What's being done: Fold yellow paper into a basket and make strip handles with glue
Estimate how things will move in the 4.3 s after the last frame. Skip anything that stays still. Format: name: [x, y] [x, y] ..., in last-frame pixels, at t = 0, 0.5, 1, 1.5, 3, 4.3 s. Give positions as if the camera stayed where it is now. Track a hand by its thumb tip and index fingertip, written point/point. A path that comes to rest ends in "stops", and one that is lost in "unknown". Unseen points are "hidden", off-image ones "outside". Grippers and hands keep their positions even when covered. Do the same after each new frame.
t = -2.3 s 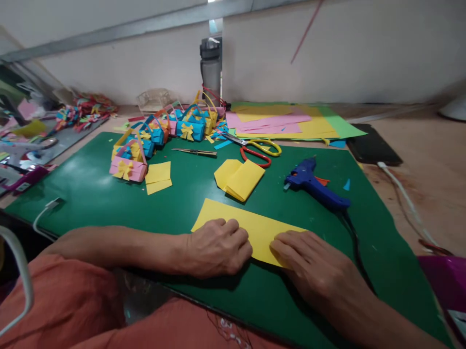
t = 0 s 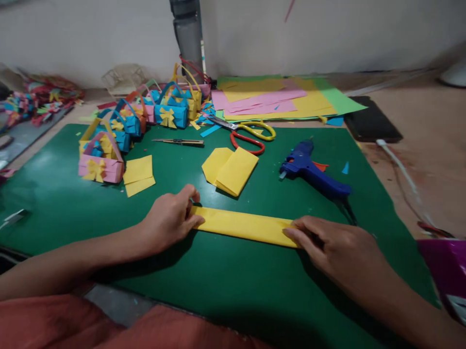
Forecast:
left hand: [198, 216]/[197, 204] [195, 213]/[194, 204] [196, 211]/[194, 209] [192, 217]/[198, 214] [215, 261]/[215, 222] [223, 274]/[224, 223]
right hand: [288, 225]/[292, 234] [290, 222]/[291, 232] [289, 222]/[292, 232] [290, 221]/[295, 233] [301, 227]/[309, 245] [302, 226]/[297, 228]

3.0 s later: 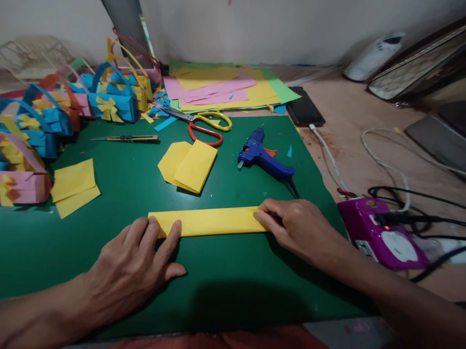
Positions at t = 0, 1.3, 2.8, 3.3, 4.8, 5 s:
left hand: [183, 263]/[178, 222] [192, 274]/[189, 221] [165, 278]/[158, 230] [199, 273]/[207, 227] [161, 244]/[176, 236] [152, 235]/[164, 229]
right hand: [259, 209]/[266, 223] [258, 208]/[256, 211] [285, 239]/[265, 219] [285, 244]/[275, 232] [294, 245]/[273, 230] [292, 232]/[276, 219]

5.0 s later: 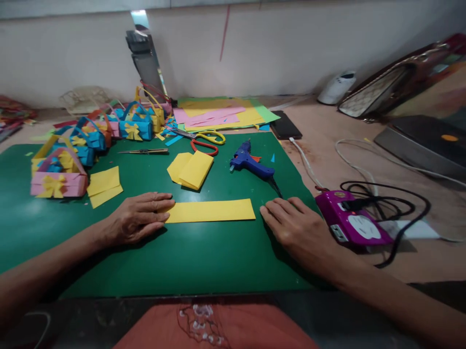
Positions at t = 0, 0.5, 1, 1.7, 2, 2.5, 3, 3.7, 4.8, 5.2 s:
yellow paper strip: [209, 210] [202, 209] [199, 209] [173, 209] [208, 210] [207, 211] [188, 192] [183, 192] [182, 192] [181, 189]
small metal craft knife: [145, 151] [155, 150] [165, 145] [213, 195] [250, 162] [244, 167] [235, 173] [242, 185] [245, 196] [244, 193]
left hand: [162, 221]/[171, 218] [149, 152]/[152, 149] [160, 149]/[164, 148] [231, 218]/[238, 210] [228, 209]/[231, 188] [225, 211]/[230, 189] [212, 194]/[217, 189] [200, 192]/[210, 182] [202, 198]/[208, 187] [202, 191]/[208, 187]
right hand: [274, 216]/[262, 209] [233, 216]/[221, 211] [237, 203]/[224, 197] [232, 211]/[221, 186] [254, 178]/[251, 158] [253, 183]/[254, 159] [250, 189]/[244, 177] [257, 193]/[255, 197] [262, 202]/[254, 203] [263, 199]/[257, 201]

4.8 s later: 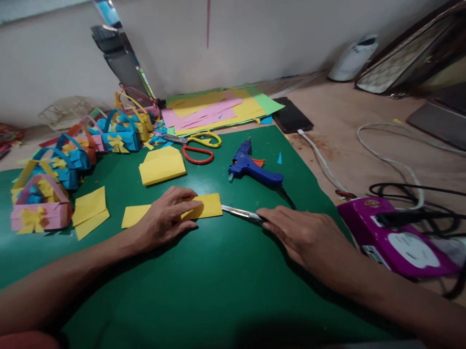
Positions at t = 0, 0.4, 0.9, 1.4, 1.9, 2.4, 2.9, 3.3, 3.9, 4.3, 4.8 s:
yellow paper strip: [175, 210] [173, 206] [173, 206] [172, 208] [172, 206] [174, 206] [188, 205] [191, 203] stops
small metal craft knife: [246, 214] [245, 208] [241, 206] [238, 209] [226, 212] [222, 213] [237, 203] [238, 202] [236, 202] [234, 203] [226, 208]
left hand: [196, 219]/[202, 204] [195, 210]/[203, 203] [196, 215]/[209, 197] [195, 216]/[210, 196] [197, 217]/[211, 197] [203, 227]/[214, 199] [226, 214]/[227, 190] [181, 211]/[202, 199] [177, 206]/[197, 196] stops
right hand: [268, 221]/[259, 219] [268, 216]/[262, 216] [269, 213]/[254, 211] [272, 218]/[249, 212] [260, 223]/[239, 216] [241, 221]/[231, 217] [263, 209]/[249, 207] [270, 207]/[250, 205] [267, 208]/[248, 204] [267, 209]/[247, 205] [257, 215]/[238, 209]

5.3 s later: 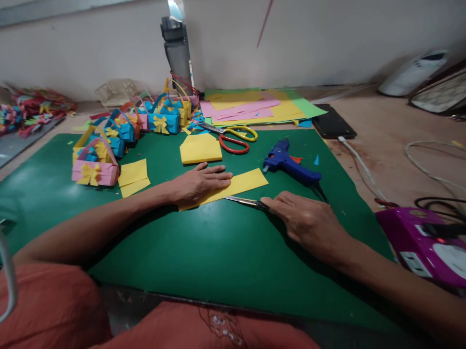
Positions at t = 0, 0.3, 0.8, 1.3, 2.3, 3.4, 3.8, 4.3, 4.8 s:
small metal craft knife: [248, 202] [232, 204] [216, 207] [189, 225] [218, 170] [234, 165] stops
left hand: [211, 190]/[230, 184] [210, 190]/[230, 184] [211, 190]/[230, 184] [210, 190]/[230, 183] [220, 205]/[224, 203] [218, 191]/[219, 190] [228, 194]/[218, 190] stops
right hand: [279, 207]/[258, 203] [262, 206]/[244, 202] [245, 209]/[230, 208] [225, 222]/[209, 221] [240, 168]/[228, 168] [261, 192]/[262, 190] [254, 192]/[259, 189] [265, 191]/[260, 192] [268, 189]/[264, 193]

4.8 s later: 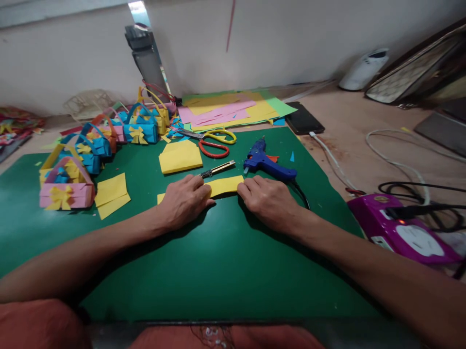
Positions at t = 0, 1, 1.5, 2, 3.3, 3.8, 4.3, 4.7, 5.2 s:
yellow paper strip: [207, 189] [208, 190] [208, 190] [224, 197] [225, 210] [222, 212] [217, 214] [220, 214] [221, 212]
yellow paper strip: hidden hidden hidden [215, 182] [197, 176] stops
left hand: [213, 199]/[205, 194] [207, 200]/[211, 191] [208, 199]/[212, 186] [197, 185]/[196, 192] [203, 215]/[201, 218] [200, 217]/[199, 221] [206, 219]/[207, 220] [213, 216]/[209, 224] [209, 209]/[203, 219]
right hand: [248, 189]/[246, 194] [242, 189]/[239, 172] [245, 185]/[239, 181] [264, 190]/[257, 189] [308, 184]/[294, 196] [275, 186]/[268, 172] [249, 213]/[248, 222] [248, 218]/[252, 226] [255, 209]/[261, 222]

